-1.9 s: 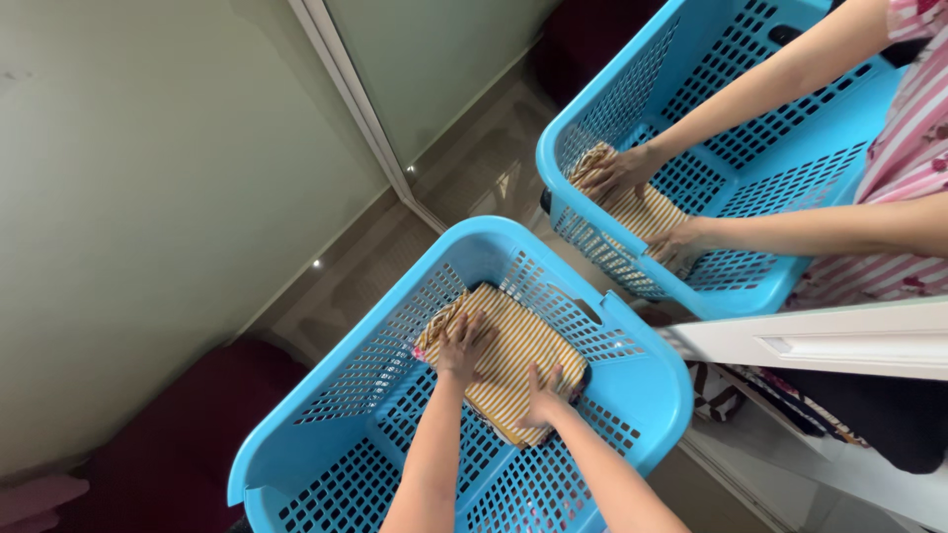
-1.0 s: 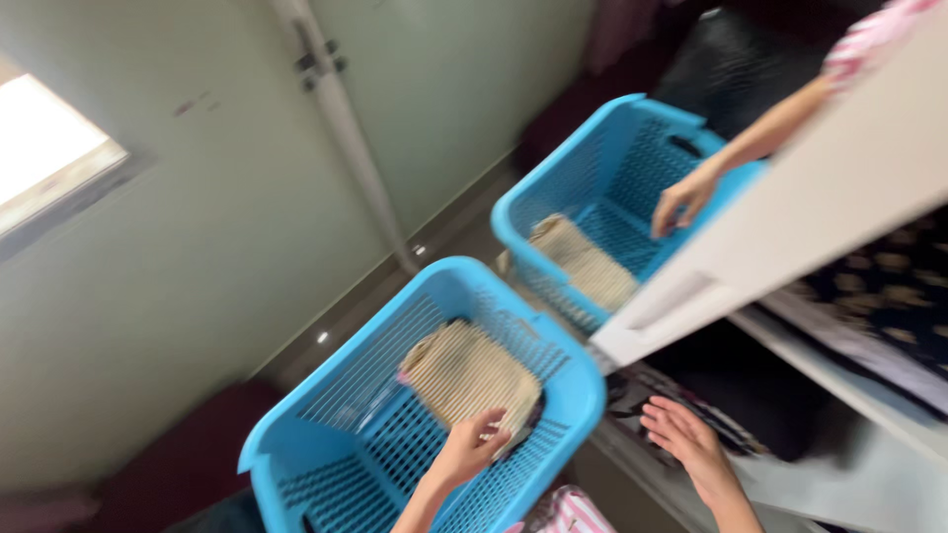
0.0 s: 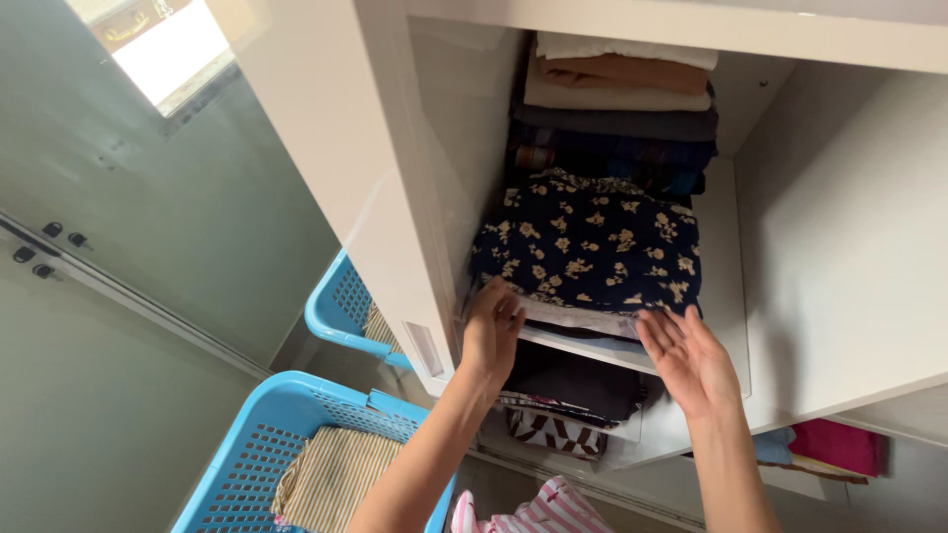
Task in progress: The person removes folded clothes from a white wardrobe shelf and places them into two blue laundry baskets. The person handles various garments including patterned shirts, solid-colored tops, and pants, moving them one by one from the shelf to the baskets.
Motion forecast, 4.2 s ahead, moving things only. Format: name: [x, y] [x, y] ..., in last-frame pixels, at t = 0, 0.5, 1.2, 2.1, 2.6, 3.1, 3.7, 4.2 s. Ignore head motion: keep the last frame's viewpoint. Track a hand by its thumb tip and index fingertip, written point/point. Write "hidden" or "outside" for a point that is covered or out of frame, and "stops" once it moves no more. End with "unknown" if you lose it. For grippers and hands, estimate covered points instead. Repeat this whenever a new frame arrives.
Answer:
navy floral garment: [590, 244] [593, 240] [624, 293] outside [342, 499] [354, 463] [353, 455] [329, 463]
left hand: [498, 286]/[500, 289] [549, 306]/[561, 297] [533, 293]/[547, 285] outside/[324, 527] [316, 481]/[309, 477] [336, 458]/[331, 434] [369, 480]/[360, 430] [372, 523]/[367, 499]
right hand: [691, 308]/[660, 310] [667, 281]/[659, 278] [733, 299]/[711, 281] [446, 496]/[443, 487] [407, 510]/[410, 506] [406, 478]/[424, 475] [394, 524]/[398, 474] [417, 504]/[417, 495]

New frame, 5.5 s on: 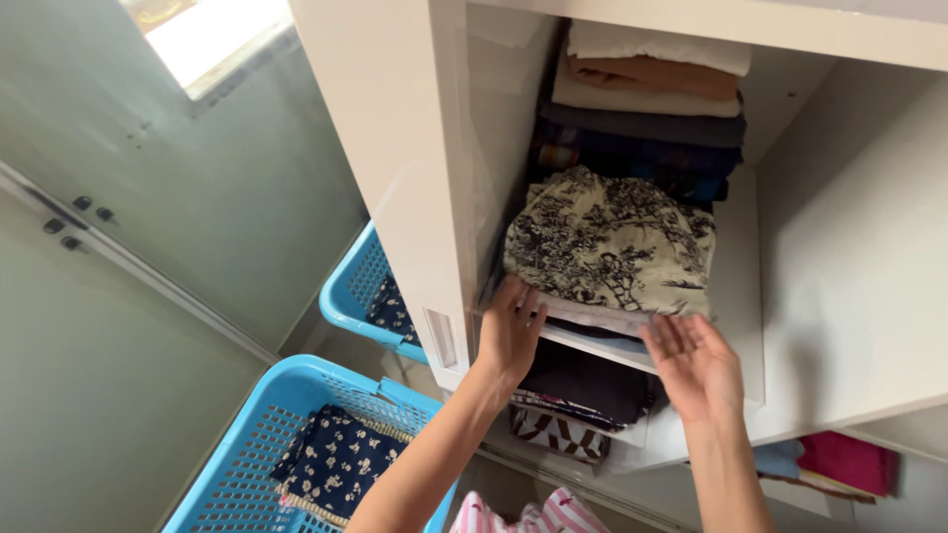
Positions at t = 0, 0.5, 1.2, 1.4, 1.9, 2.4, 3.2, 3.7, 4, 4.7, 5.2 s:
cream and black printed garment: [610, 244] [624, 247] [571, 430] [494, 463] [361, 521] [362, 443] [351, 448] [349, 466] stops
left hand: [514, 286]/[514, 278] [554, 254]/[520, 258] [461, 435]/[488, 427] [395, 489]/[427, 477] [329, 523]/[335, 500] [331, 447]/[336, 413] [373, 493]/[362, 428] [374, 485]/[355, 439] outside [493, 421]/[507, 399] [513, 313]/[527, 312]
right hand: [696, 315]/[680, 312] [712, 258]/[698, 253] [668, 415]/[659, 379] [587, 453]/[575, 405] [433, 499]/[429, 494] [400, 468]/[406, 464] [395, 511]/[397, 465] [404, 513]/[404, 475] outside/[406, 511] [578, 429]/[567, 414] [727, 352]/[721, 336]

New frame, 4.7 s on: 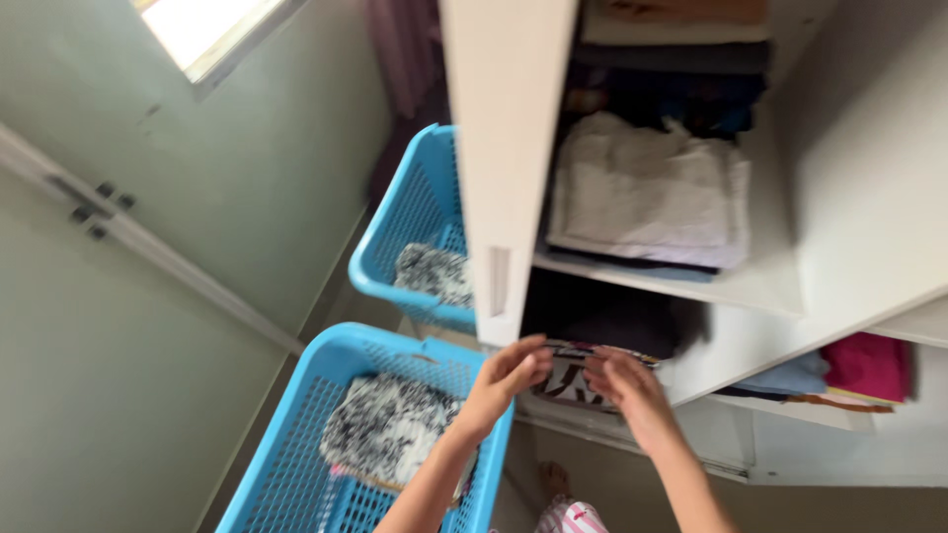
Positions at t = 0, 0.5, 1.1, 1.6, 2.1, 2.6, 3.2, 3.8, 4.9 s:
pale lavender folded garment: [649, 192] [649, 192] [649, 201] [698, 203] [651, 377] [413, 482] [352, 520] [353, 513] [356, 509]
left hand: [531, 358]/[542, 339] [542, 258]/[553, 257] [547, 197]/[573, 191] [576, 221]/[585, 201] [558, 451]/[538, 388] outside outside [376, 531]/[337, 522] [403, 523]/[388, 495]
right hand: [611, 364]/[598, 353] [755, 281]/[747, 268] [738, 201]/[710, 210] [768, 245]/[758, 233] [767, 422]/[743, 403] [448, 443]/[436, 419] [366, 488]/[366, 468] [377, 520]/[347, 495] [428, 475]/[425, 452]

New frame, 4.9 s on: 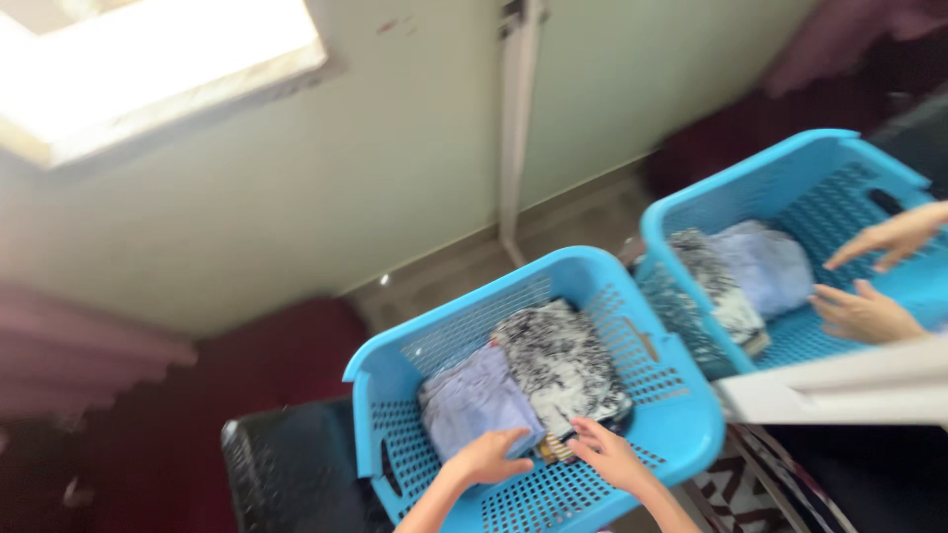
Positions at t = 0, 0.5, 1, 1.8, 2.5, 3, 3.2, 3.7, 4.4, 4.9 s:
black folded garment: outside outside outside outside outside [865, 530] [728, 488] [490, 421] [471, 402] [485, 398]
left hand: [531, 464]/[527, 427] [812, 500]/[824, 458] outside outside [944, 512]/outside [726, 507]/[722, 440] [629, 497]/[613, 434] [467, 450]/[436, 431] [472, 457]/[453, 402] [472, 448]/[453, 406]
right hand: [573, 445]/[575, 421] [909, 515]/[884, 485] outside outside outside outside/[917, 494] [786, 486]/[773, 442] [517, 404]/[522, 374] [506, 430]/[481, 388] [505, 438]/[486, 391]

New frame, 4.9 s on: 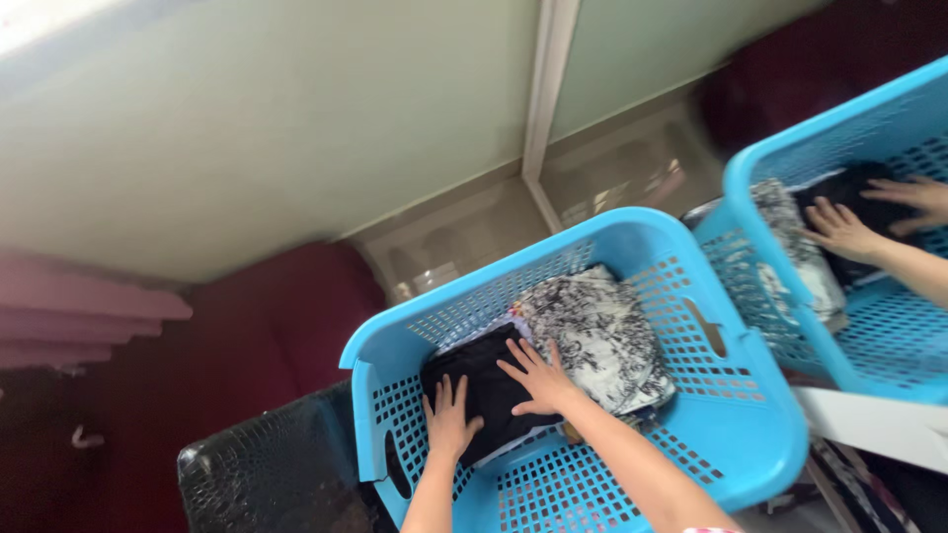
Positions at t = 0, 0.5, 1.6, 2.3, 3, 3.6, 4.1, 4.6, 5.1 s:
folded blue jeans: outside outside outside outside outside [497, 412] [480, 373] [497, 380] [488, 381]
left hand: [479, 419]/[461, 374] [615, 393]/[613, 365] outside outside outside/[791, 524] [456, 418]/[448, 414] [448, 384]/[425, 400] [476, 394]/[434, 368] [539, 361]/[526, 342]
right hand: [517, 415]/[499, 360] [684, 466]/[693, 417] outside outside outside [534, 386]/[531, 372] [505, 332]/[529, 310] [502, 379]/[504, 330] [662, 456]/[667, 422]

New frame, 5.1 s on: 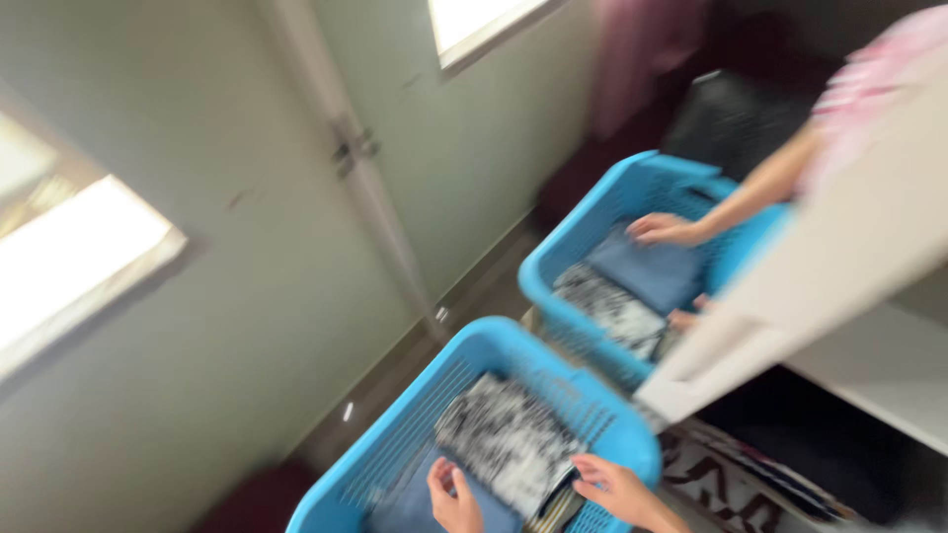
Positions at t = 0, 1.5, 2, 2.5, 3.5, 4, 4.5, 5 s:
left hand: [455, 463]/[440, 454] [797, 192]/[789, 169] [793, 178]/[782, 173] [764, 244]/[761, 233] [725, 335]/[724, 328] outside [930, 206]/outside [934, 287]/outside
right hand: [577, 489]/[572, 460] outside outside outside outside outside outside outside

